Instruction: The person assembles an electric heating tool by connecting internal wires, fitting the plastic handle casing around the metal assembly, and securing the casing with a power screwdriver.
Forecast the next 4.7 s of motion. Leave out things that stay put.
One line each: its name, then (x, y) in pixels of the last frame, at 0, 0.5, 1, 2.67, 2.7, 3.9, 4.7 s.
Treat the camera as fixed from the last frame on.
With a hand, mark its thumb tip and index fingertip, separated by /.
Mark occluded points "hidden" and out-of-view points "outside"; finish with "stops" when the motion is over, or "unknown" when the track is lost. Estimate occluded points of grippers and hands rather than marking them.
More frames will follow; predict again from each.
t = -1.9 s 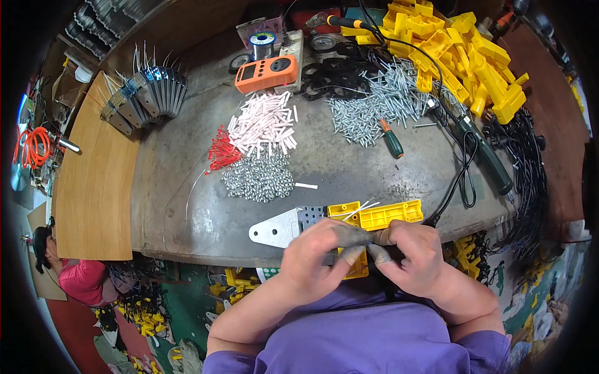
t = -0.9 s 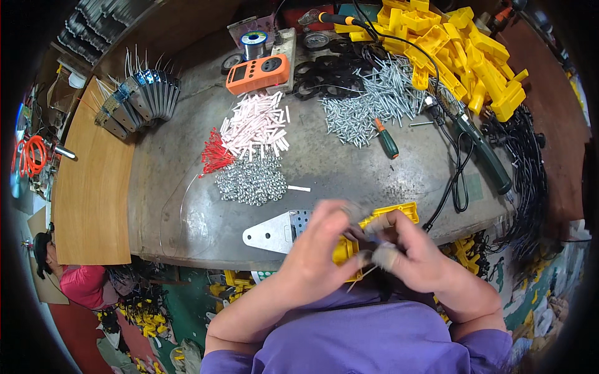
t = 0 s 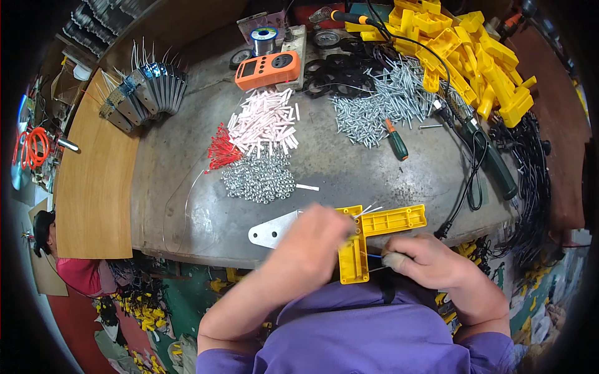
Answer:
white insulating sleeve: (308, 188) (321, 207) (335, 228) hidden hidden hidden hidden
red indicator light with leads: hidden hidden hidden hidden hidden (372, 238) (388, 246)
left hand: (341, 240)/(346, 226) (313, 188)/(323, 169) (349, 236)/(315, 212) (212, 181)/(204, 169) (209, 179)/(202, 166) (357, 246)/(336, 217) (365, 256)/(351, 228)
right hand: (387, 258)/(387, 258) (397, 252)/(395, 248) (393, 250)/(401, 240) (380, 261)/(382, 257) (380, 261)/(381, 258) (384, 231)/(384, 225) (405, 232)/(405, 224)

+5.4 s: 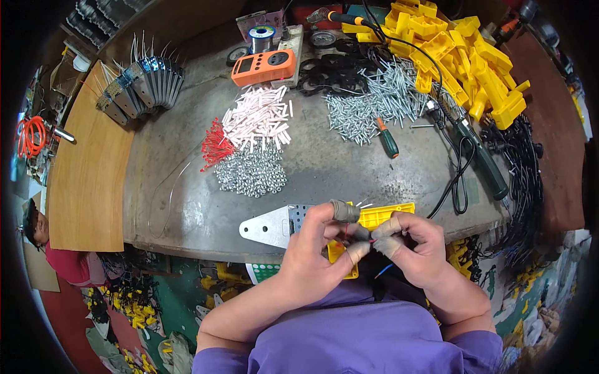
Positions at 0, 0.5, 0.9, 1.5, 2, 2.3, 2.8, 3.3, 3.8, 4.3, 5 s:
black power cord: (454, 182) (463, 180) (459, 170) (451, 169) (449, 169) (450, 170) (448, 175) (450, 174) (450, 177) (454, 175) (447, 170)
red indicator light with leads: (372, 241) (382, 234) (361, 232) (358, 230) (351, 235) (346, 237) (339, 242) hidden hidden hidden hidden
left hand: (359, 248)/(339, 213) (340, 232)/(356, 206) (340, 238)/(338, 200) (349, 234)/(331, 202) (349, 236)/(333, 202) (348, 239)/(333, 203) (351, 243)/(341, 216) (345, 245)/(350, 235) (347, 246)/(353, 228) (336, 215)/(329, 173) (352, 223)/(340, 180)
right hand: (385, 242)/(385, 227) (392, 239)/(392, 230) (373, 238)/(373, 219) (369, 236)/(372, 227) (367, 233)/(369, 219) (365, 238)/(367, 224) (368, 248)/(371, 240) (369, 245)/(371, 230) (369, 248)/(366, 236) (374, 230)/(372, 219) (391, 226)/(381, 212)

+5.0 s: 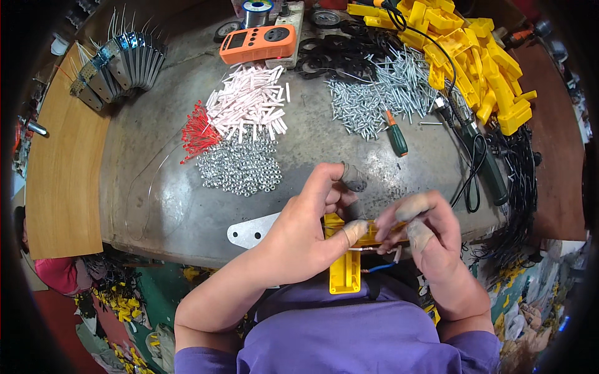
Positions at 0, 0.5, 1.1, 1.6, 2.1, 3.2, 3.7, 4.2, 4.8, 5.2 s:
yellow lower handle casing half: (346, 254) (346, 254) (346, 254) (346, 254) (346, 254) (345, 266) (346, 229) (338, 226) stops
metal heating plate assembly: (253, 232) (253, 232) (253, 232) (253, 232) (253, 232) (253, 232) (242, 230) (279, 236) stops
black power cord: (468, 181) (468, 184) (472, 186) (470, 187) (469, 190) (477, 192) (496, 183) (497, 173) (485, 167) (485, 167)
orange and black soldering iron: outside outside outside outside outside outside outside outside outside (481, 131)
strand of solder wire: (159, 170) (159, 170) (159, 170) (159, 170) (159, 170) (159, 170) (272, 101) (351, 71) (349, 134) (292, 191)
left hand: (359, 230)/(349, 181) (364, 236)/(354, 184) (355, 231)/(344, 200) (358, 236)/(349, 201) (356, 244)/(355, 218) (360, 242)/(362, 220) (337, 221)/(341, 196) (328, 87)/(326, 59) (303, 145)/(304, 115) (244, 212)/(242, 213)
right hand: (403, 235)/(395, 221) (383, 234)/(382, 219) (388, 245)/(390, 233) (382, 233)/(381, 220) (379, 236)/(386, 226) (379, 249)/(384, 234) (413, 238)/(419, 208) (411, 207)/(413, 188) outside/(359, 6) (480, 122)/(487, 117)

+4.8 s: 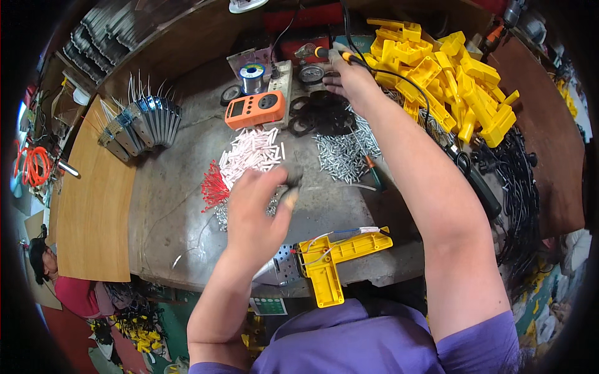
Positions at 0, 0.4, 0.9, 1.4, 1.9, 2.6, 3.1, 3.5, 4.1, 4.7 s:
black power cord: (462, 164) (462, 164) (462, 164) (462, 164) (462, 164) (462, 164) (462, 164) (462, 164) (462, 164) (448, 198)
white insulating sleeve: (371, 230) (371, 230) (371, 230) (371, 230) (371, 230) (371, 230) (371, 230) (371, 230) (363, 237) (355, 243)
orange and black soldering iron: (332, 54) (414, 164) (420, 228) (419, 230) (427, 235) (418, 244) (419, 122) (340, 49) (322, 60) (322, 60)
strand of solder wire: (323, 184) (289, 233) (289, 242) (288, 245) (286, 254) (293, 257) (278, 161) (189, 225) stops
left hand: (289, 196)/(285, 174) (248, 250)/(245, 250) (246, 260)/(246, 261) (250, 261)/(247, 263) (250, 265)/(247, 269) (260, 266)/(253, 268) (241, 182)/(240, 161) (340, 184)/(342, 171) (371, 226)/(373, 194) (334, 251)/(332, 220)
right hand: (329, 54)/(331, 61) (427, 151)/(438, 144) (449, 231)/(461, 210) (449, 234)/(459, 212) (457, 239)/(466, 216) (447, 251)/(460, 225) (450, 110)/(442, 108) (347, 48)/(344, 51) (378, 193)/(374, 181) (371, 246)/(375, 241)

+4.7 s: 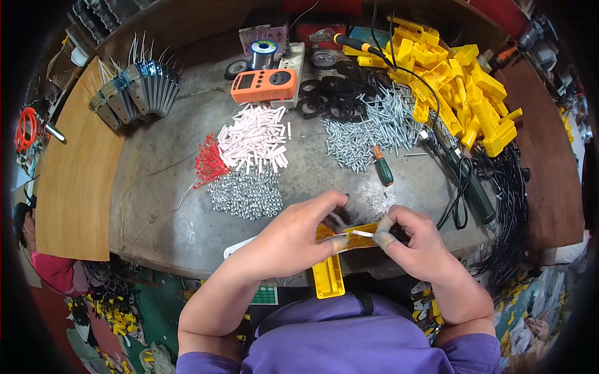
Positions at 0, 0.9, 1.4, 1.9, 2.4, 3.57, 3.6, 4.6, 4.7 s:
yellow lower handle casing half: (329, 257) (329, 257) (329, 257) (329, 257) (336, 249) (322, 247) (318, 243) (334, 252) (337, 252)
metal heating plate assembly: (238, 250) (238, 250) (238, 250) (238, 250) (251, 249) (248, 248) (244, 243) (244, 255) (247, 253)
black power cord: (459, 198) (448, 206) (448, 204) (446, 205) (422, 244) stops
white insulating sleeve: (363, 234) (353, 246) (347, 253) (347, 263) stops
small green and orange screwdriver: (383, 167) (383, 167) (383, 167) (383, 167) (383, 168) (355, 233) (353, 233) hidden hidden
left hand: (342, 240)/(344, 207) (378, 270)/(378, 263) (340, 252)/(329, 222) (325, 248)/(330, 217) (321, 248)/(332, 230) (318, 250)/(322, 215) (318, 248)/(316, 208) (317, 255)/(315, 233) (316, 254)/(321, 236)
right hand: (379, 238)/(383, 234) (394, 249)/(384, 237) (365, 252)/(365, 245) (368, 265)/(365, 255) (405, 185)/(394, 171) (349, 236)/(351, 249) (346, 238)/(349, 250) (364, 135)/(366, 145) (359, 141)/(362, 136)

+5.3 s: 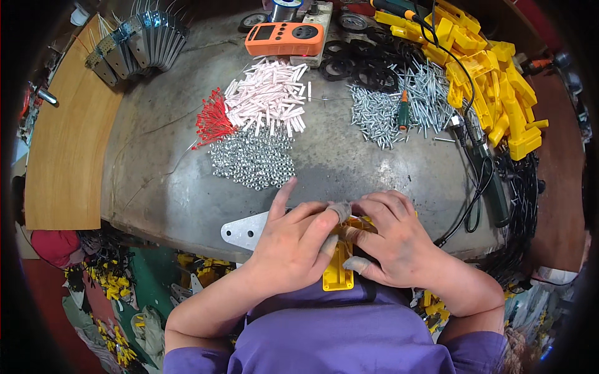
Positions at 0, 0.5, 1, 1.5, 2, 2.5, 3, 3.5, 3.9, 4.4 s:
yellow lower handle casing half: (343, 241) (356, 228) (346, 236) (338, 235) (334, 225) (328, 224) (328, 231) (344, 230) (343, 232) (340, 221)
metal heating plate assembly: (246, 231) (269, 230) (250, 230) (269, 231) stops
black power cord: (473, 198) (475, 196) (466, 193) (456, 205) (462, 201) stops
yellow upper handle casing half: hidden hidden hidden hidden hidden hidden hidden (500, 81) (498, 187) (357, 278)
left hand: (325, 241)/(337, 216) (352, 278)/(362, 253) (321, 232)/(339, 200) (331, 288)/(348, 270) (334, 295)/(344, 273) (332, 293)/(347, 271) (330, 292)/(346, 272) (335, 290)/(351, 273) (335, 291)/(352, 274) (331, 296)/(349, 275)
right hand: (354, 266)/(355, 231) (432, 254)/(440, 234) (417, 235)/(420, 217) (375, 236)/(371, 227) (350, 238)/(338, 225) (346, 247)/(335, 238) (368, 229)/(360, 216) (488, 110)/(501, 98) (452, 201)/(461, 179) (360, 263)/(360, 236)

